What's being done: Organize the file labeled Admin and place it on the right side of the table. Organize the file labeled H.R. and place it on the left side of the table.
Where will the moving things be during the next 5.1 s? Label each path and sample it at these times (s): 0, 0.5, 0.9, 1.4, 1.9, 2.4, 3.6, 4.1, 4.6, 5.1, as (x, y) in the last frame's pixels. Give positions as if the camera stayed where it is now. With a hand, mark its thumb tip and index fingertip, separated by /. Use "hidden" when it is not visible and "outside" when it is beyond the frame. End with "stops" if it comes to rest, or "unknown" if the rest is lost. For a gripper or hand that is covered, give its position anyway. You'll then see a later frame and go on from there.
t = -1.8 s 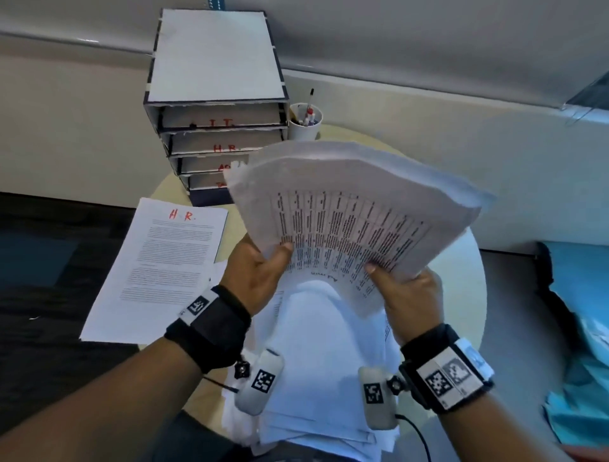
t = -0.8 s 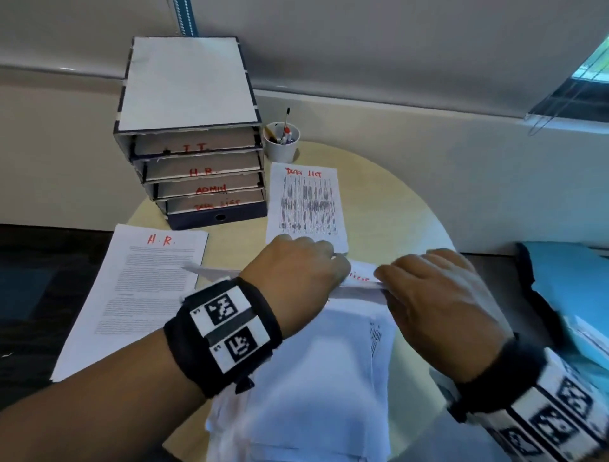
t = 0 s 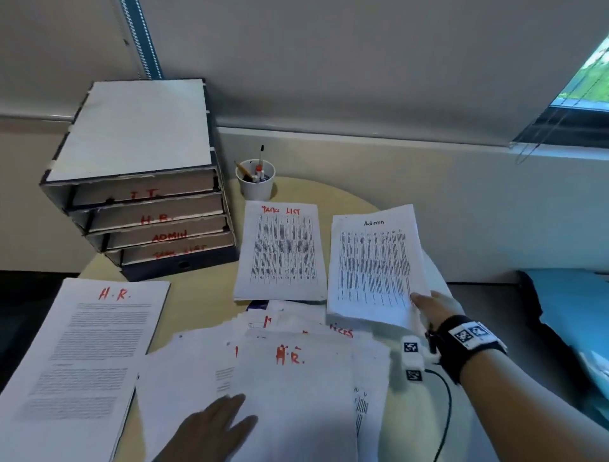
Admin papers with printed table and black heading: (376, 267) (363, 252) (355, 242) (325, 272) stops
H.R. papers with blank top sheet: (295, 414) (295, 414) (295, 414) (295, 414) (295, 414) (274, 433) outside outside outside outside

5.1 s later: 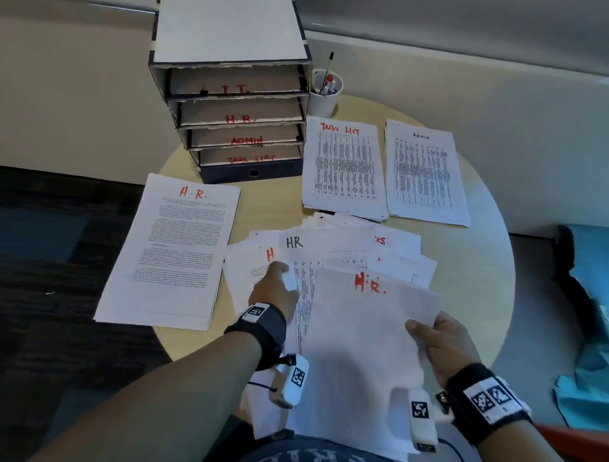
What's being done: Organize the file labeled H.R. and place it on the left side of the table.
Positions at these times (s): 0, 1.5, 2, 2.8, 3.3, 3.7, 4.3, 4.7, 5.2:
H.R. papers with blank top sheet: (364, 354) (359, 377) (339, 365) (350, 317) (340, 299) (352, 204) (360, 237) (346, 272) (233, 290)
left hand: (296, 289)/(287, 269) (277, 259)/(276, 241) (314, 280)/(314, 281) (300, 291)/(302, 283) (309, 240)/(315, 242) (300, 241)/(303, 234) (296, 245)/(296, 225) (290, 238)/(276, 155) (176, 253)/(165, 265)
right hand: (407, 326)/(405, 311) (406, 326)/(396, 315) (379, 345)/(377, 331) (406, 283)/(427, 263) (383, 269)/(385, 277) (392, 258)/(394, 248) (366, 276)/(376, 265) (379, 243)/(366, 247) (334, 212)/(341, 178)

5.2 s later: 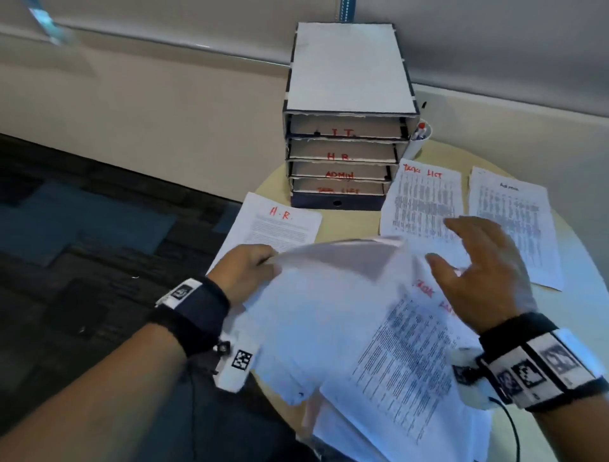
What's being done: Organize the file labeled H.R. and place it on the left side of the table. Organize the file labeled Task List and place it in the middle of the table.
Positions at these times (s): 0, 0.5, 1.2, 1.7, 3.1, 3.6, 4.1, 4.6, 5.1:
H.R. papers with blank top sheet: (319, 310) (266, 264) (273, 266) (268, 265) stops
Task List papers with red heading: (411, 362) (411, 362) (411, 362) (411, 362) (435, 370) (418, 397) (412, 394) (422, 387) (420, 379)
left hand: (279, 267)/(270, 276) (223, 264)/(225, 266) (243, 259)/(232, 238) (370, 354)/(350, 322) (400, 331)/(381, 285) (379, 341)/(378, 343) (375, 339)/(382, 329) (376, 325)/(385, 324) (371, 319)/(368, 325)
right hand: (433, 255)/(444, 224) (410, 362)/(412, 337) (430, 362)/(441, 338) (457, 385)/(500, 371) (487, 372)/(492, 384) (498, 372)/(491, 358) (476, 365)/(476, 367) (486, 368)/(477, 350) (472, 349)/(474, 355)

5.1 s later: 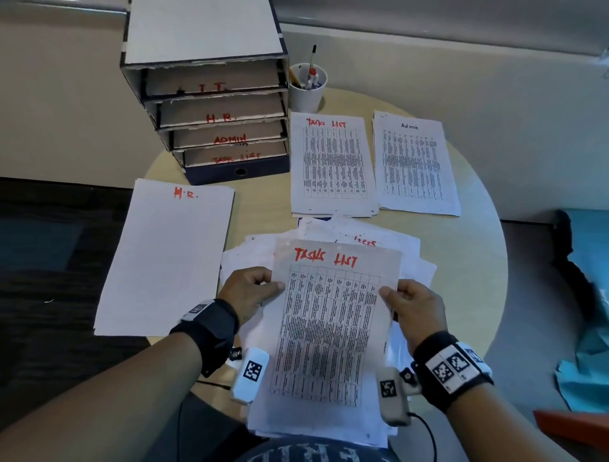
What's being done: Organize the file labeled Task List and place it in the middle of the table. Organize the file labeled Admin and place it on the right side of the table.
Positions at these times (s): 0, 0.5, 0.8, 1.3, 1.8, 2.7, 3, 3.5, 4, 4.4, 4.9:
Task List papers with red heading: (326, 333) (327, 348) (328, 358) (325, 353) (335, 341) (322, 247) (327, 241) (335, 238) (342, 164) (339, 168) (332, 169)
left hand: (284, 285)/(278, 293) (262, 298)/(277, 297) (271, 302)/(275, 303) (279, 300)/(280, 297) (293, 284)/(301, 275) (277, 239)/(278, 234) (281, 232)/(284, 233) (283, 217)/(279, 236) (292, 327)/(293, 283) (288, 327)/(294, 283) (293, 311)/(287, 275)
right hand: (381, 289)/(383, 294) (422, 277)/(422, 278) (408, 298)/(421, 296) (405, 309)/(394, 302) (391, 294)/(383, 280) (373, 298)/(376, 306) (380, 294)/(385, 309) (392, 294)/(385, 293) (387, 212)/(384, 216) (379, 204)/(379, 201) (392, 222)/(400, 223)

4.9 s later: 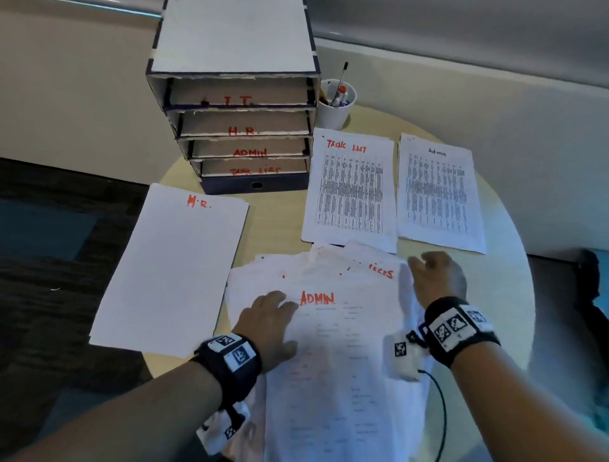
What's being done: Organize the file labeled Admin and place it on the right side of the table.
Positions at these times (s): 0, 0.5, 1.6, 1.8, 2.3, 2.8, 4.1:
ADMIN papers with red heading: (328, 373) (328, 373) (348, 412) (341, 415) (346, 395) (360, 398) (368, 391)
left hand: (297, 342)/(295, 301) (295, 302)/(289, 279) (291, 304)/(279, 322) (278, 298)/(278, 309) (297, 323)/(285, 330) (293, 318)/(275, 308) (301, 326)/(283, 305)
right hand: (413, 257)/(421, 257) (383, 343)/(421, 320) (399, 386)/(399, 378) (401, 381)/(398, 379) (397, 366)/(399, 355) (421, 377)/(420, 369) (419, 370)/(431, 340)

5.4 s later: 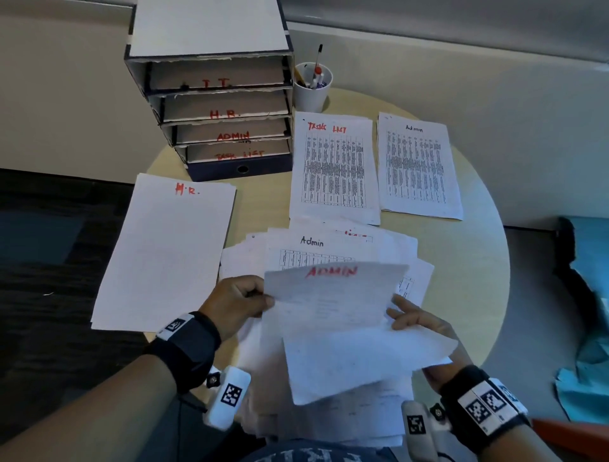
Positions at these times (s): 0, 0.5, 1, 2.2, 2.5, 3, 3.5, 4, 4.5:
ADMIN papers with red heading: (347, 362) (355, 344) (347, 364) (346, 347) (357, 349) (345, 370) (345, 346) (354, 351) (350, 365)
left hand: (269, 302)/(274, 300) (290, 289)/(268, 268) (270, 278)/(260, 295) (279, 289)/(265, 271) (274, 285)/(261, 285) (254, 296)/(272, 287) (276, 279)/(269, 263) (261, 280)/(249, 293) (243, 283)/(248, 284)
right hand: (401, 330)/(397, 336) (397, 314)/(406, 294) (395, 332)/(395, 328) (390, 319)/(392, 297) (404, 327)/(402, 317) (396, 334)/(393, 332) (388, 314)/(385, 305) (405, 334)/(406, 305) (400, 335)/(396, 317)

